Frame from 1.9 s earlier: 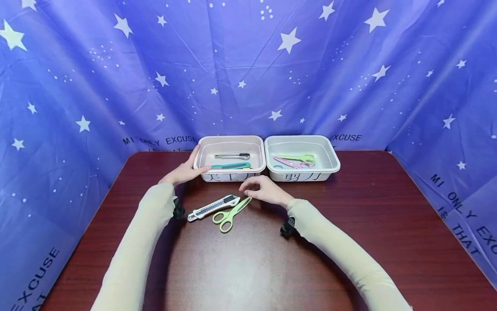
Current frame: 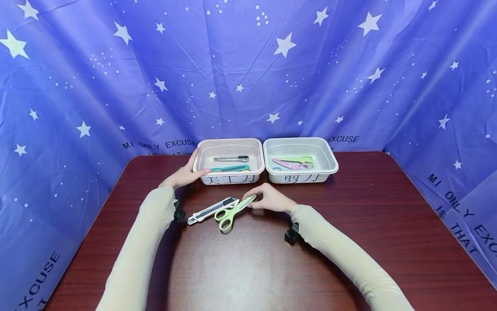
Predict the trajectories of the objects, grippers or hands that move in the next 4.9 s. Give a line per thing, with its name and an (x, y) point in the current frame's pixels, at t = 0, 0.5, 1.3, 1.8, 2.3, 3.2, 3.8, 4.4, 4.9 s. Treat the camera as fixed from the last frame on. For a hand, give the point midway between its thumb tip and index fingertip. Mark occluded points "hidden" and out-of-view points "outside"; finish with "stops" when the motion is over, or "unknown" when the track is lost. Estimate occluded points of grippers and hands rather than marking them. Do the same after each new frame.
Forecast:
light green scissors: (234, 213) (239, 204) (252, 195) (267, 182) (279, 168) (292, 157) (288, 161) stops
right hand: (249, 204) (254, 198) (268, 189) (285, 178) (297, 164) (308, 155) (302, 158) (303, 155) (295, 152)

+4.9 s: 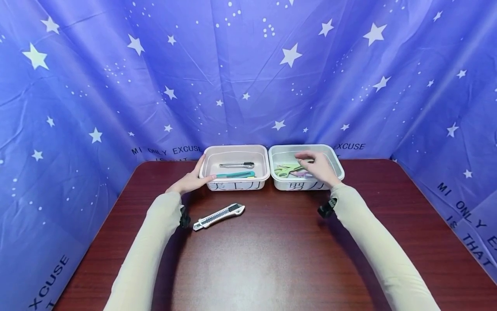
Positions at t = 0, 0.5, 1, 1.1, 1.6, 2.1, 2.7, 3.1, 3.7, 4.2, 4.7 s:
white and black utility knife: (219, 216) (219, 216) (219, 216) (219, 216) (219, 216) (219, 216) (219, 216) (219, 216) (229, 213) (236, 204) (240, 192)
right hand: (301, 158) (284, 166) (261, 183) (258, 186) (246, 198) (234, 205) (233, 213) (234, 212) (241, 207) (249, 197) (253, 186)

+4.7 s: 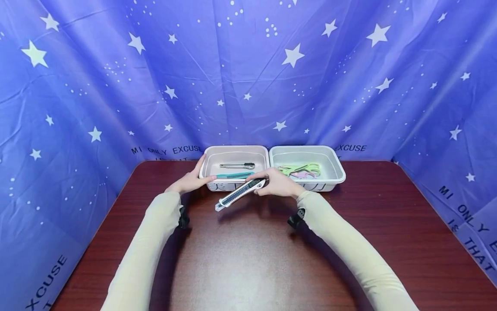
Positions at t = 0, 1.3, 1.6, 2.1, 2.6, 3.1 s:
white and black utility knife: (240, 194) (241, 153) (239, 154) (238, 163) (238, 168) (237, 170)
right hand: (254, 187) (254, 149) (250, 151) (248, 160) (247, 163) (253, 158)

